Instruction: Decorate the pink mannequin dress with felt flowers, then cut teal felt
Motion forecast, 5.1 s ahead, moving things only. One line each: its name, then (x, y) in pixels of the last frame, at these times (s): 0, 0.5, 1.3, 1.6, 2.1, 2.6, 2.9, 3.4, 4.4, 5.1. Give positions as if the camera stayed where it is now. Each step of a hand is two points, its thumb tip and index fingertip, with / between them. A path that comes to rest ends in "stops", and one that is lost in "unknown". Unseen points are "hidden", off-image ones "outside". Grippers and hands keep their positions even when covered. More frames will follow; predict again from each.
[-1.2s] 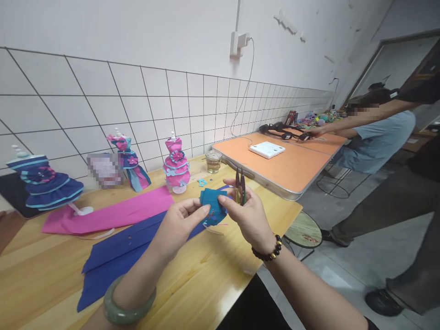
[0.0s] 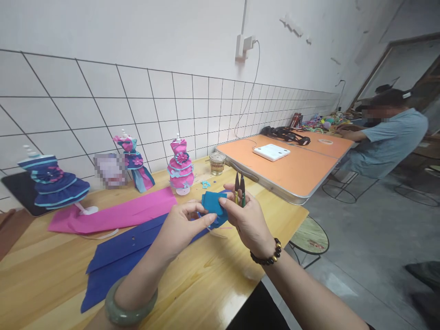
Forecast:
teal felt piece: (214, 205) (210, 204) (202, 203) (202, 200) (199, 196) stops
black thread snips: (240, 191) (236, 191) (229, 202) (231, 208) (231, 226) (218, 228) (217, 226) (216, 222) stops
left hand: (216, 216)/(216, 218) (214, 210)/(219, 206) (206, 204)/(209, 205) (205, 203)/(204, 211) (201, 198)/(203, 199) (201, 199)/(207, 198) (205, 201)/(208, 204) (205, 200)/(206, 203) (206, 200)/(208, 203) (203, 201)/(210, 202)
right hand: (223, 198)/(226, 188) (219, 199)/(222, 189) (211, 213)/(215, 197) (215, 211)/(216, 197) (231, 212)/(216, 224) (220, 210)/(207, 225) (218, 205)/(204, 220) (218, 202)/(205, 219) (217, 202)/(206, 221) (216, 203)/(208, 222)

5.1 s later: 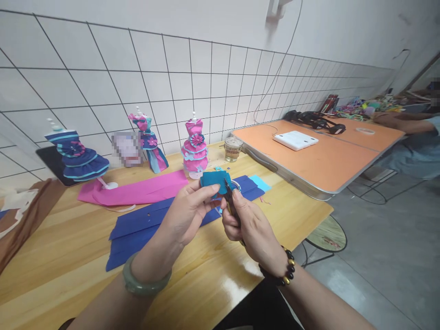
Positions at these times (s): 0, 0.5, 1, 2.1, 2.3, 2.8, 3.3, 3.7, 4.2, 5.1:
teal felt piece: (216, 181) (215, 182) (216, 183) (222, 187) stops
left hand: (221, 186)/(228, 188) (219, 187)/(226, 188) (220, 189)/(226, 188) (220, 191)/(219, 186) (219, 191)/(217, 191) (219, 194)/(217, 193) (217, 193)/(215, 177) stops
right hand: (235, 190)/(224, 209) (233, 191)/(223, 211) (232, 193)/(228, 215) (235, 198)/(234, 220) (234, 199)/(234, 221) (232, 201)/(234, 224) stops

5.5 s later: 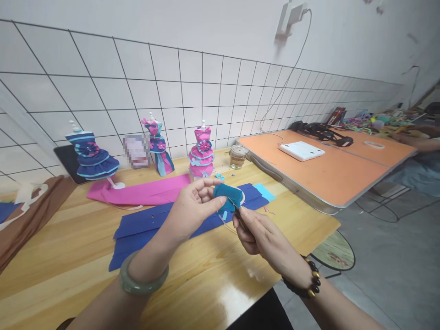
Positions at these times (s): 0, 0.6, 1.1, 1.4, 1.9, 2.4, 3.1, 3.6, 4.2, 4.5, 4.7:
teal felt piece: (229, 195) (230, 194) (224, 190) (235, 201) (236, 203) (232, 206) (226, 194) (231, 198) (234, 198) (234, 200) (236, 202)
black thread snips: (240, 218) (242, 219) (265, 211) (262, 196) (262, 192) (266, 189) (245, 225) (248, 228) (247, 227) (247, 229) (248, 231)
left hand: (228, 199)/(224, 183) (229, 196)/(224, 185) (223, 190)/(216, 176) (235, 202)/(231, 186) (235, 202)/(232, 189) (233, 202)/(235, 205) (224, 191)/(227, 195) (230, 195)/(234, 207) (234, 197)/(234, 204) (234, 198)/(235, 204) (237, 201)/(238, 205)
right hand: (240, 207)/(238, 229) (243, 203)/(232, 223) (251, 212)/(246, 214) (246, 199)/(243, 194) (242, 203)/(245, 189) (251, 194)/(247, 188) (245, 212)/(231, 228) (246, 211)/(230, 222) (247, 212)/(245, 242) stops

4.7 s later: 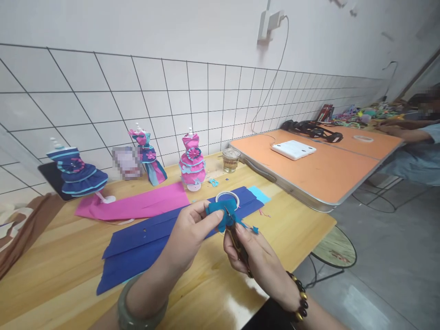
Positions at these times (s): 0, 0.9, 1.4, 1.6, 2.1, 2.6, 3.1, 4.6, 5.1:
teal felt piece: (223, 212) (223, 211) (220, 211) (218, 206) (209, 202) (204, 199) stops
black thread snips: (237, 242) (234, 238) (231, 233) (227, 227) (218, 218) (214, 216) (212, 213) stops
left hand: (224, 211)/(226, 215) (225, 213)/(227, 215) (223, 213)/(220, 220) (219, 212)/(215, 217) (212, 207)/(209, 214) (206, 205)/(204, 211) (204, 205)/(203, 209) (203, 205)/(201, 202) (205, 207)/(203, 206)
right hand: (235, 223)/(235, 257) (235, 227)/(230, 252) (231, 224)/(229, 245) (228, 221)/(225, 241) (218, 215)/(211, 229) (214, 212)/(208, 227) (213, 211)/(208, 226) (212, 208)/(208, 226) (214, 207)/(210, 226)

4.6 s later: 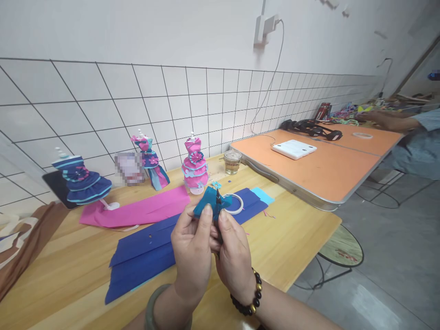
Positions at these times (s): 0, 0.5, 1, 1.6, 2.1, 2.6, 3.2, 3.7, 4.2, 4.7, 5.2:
teal felt piece: (208, 202) (211, 203) (210, 203) (212, 204) (214, 205) (215, 205) (218, 206) (219, 207) (222, 208) (220, 211) (219, 211)
black thread snips: (219, 214) (221, 214) (222, 213) (225, 215) (226, 218) (227, 218) (229, 214) (231, 212) (233, 211) (234, 214) (232, 217)
left hand: (210, 209)/(208, 206) (213, 211)/(211, 210) (212, 210)/(212, 210) (214, 212)/(213, 209) (215, 212)/(212, 208) (215, 212)/(215, 210) (217, 211)/(218, 208) (219, 211)/(222, 207) (222, 209)/(225, 209) (220, 211)/(223, 214) (219, 212)/(222, 219)
right hand: (220, 212)/(217, 230) (222, 211)/(219, 230) (224, 213)/(221, 231) (226, 214)/(225, 235) (226, 212)/(221, 231) (228, 212)/(227, 233) (232, 213)/(233, 233) (236, 213)/(236, 233) (238, 213)/(239, 235) (239, 215)/(243, 237) (239, 217)/(243, 239)

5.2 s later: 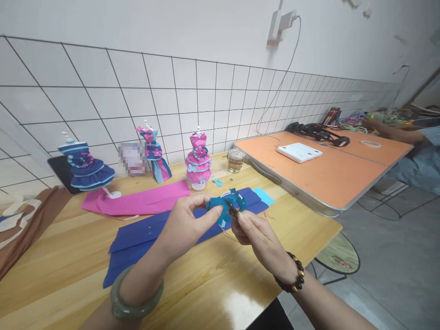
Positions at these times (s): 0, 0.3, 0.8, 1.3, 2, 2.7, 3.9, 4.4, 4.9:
teal felt piece: (221, 207) (222, 207) (223, 209) (222, 211) (215, 207) (215, 226) (224, 204) stops
black thread snips: (234, 214) (234, 213) (235, 215) (234, 218) (234, 225) (235, 211) (252, 202) (248, 207) (251, 209)
left hand: (222, 208)/(224, 214) (222, 209)/(223, 216) (223, 210)/(226, 215) (222, 212)/(223, 216) (214, 207)/(215, 210) (221, 228)/(230, 228) (226, 206)/(225, 208) (224, 207)/(222, 211) (226, 206)/(219, 211)
right hand: (241, 214)/(243, 236) (240, 213)/(244, 235) (240, 214)/(244, 234) (238, 216)/(243, 238) (242, 228)/(231, 242) (220, 227)/(217, 205) (235, 208)/(237, 194) (230, 213)/(236, 194) (233, 214)/(236, 194)

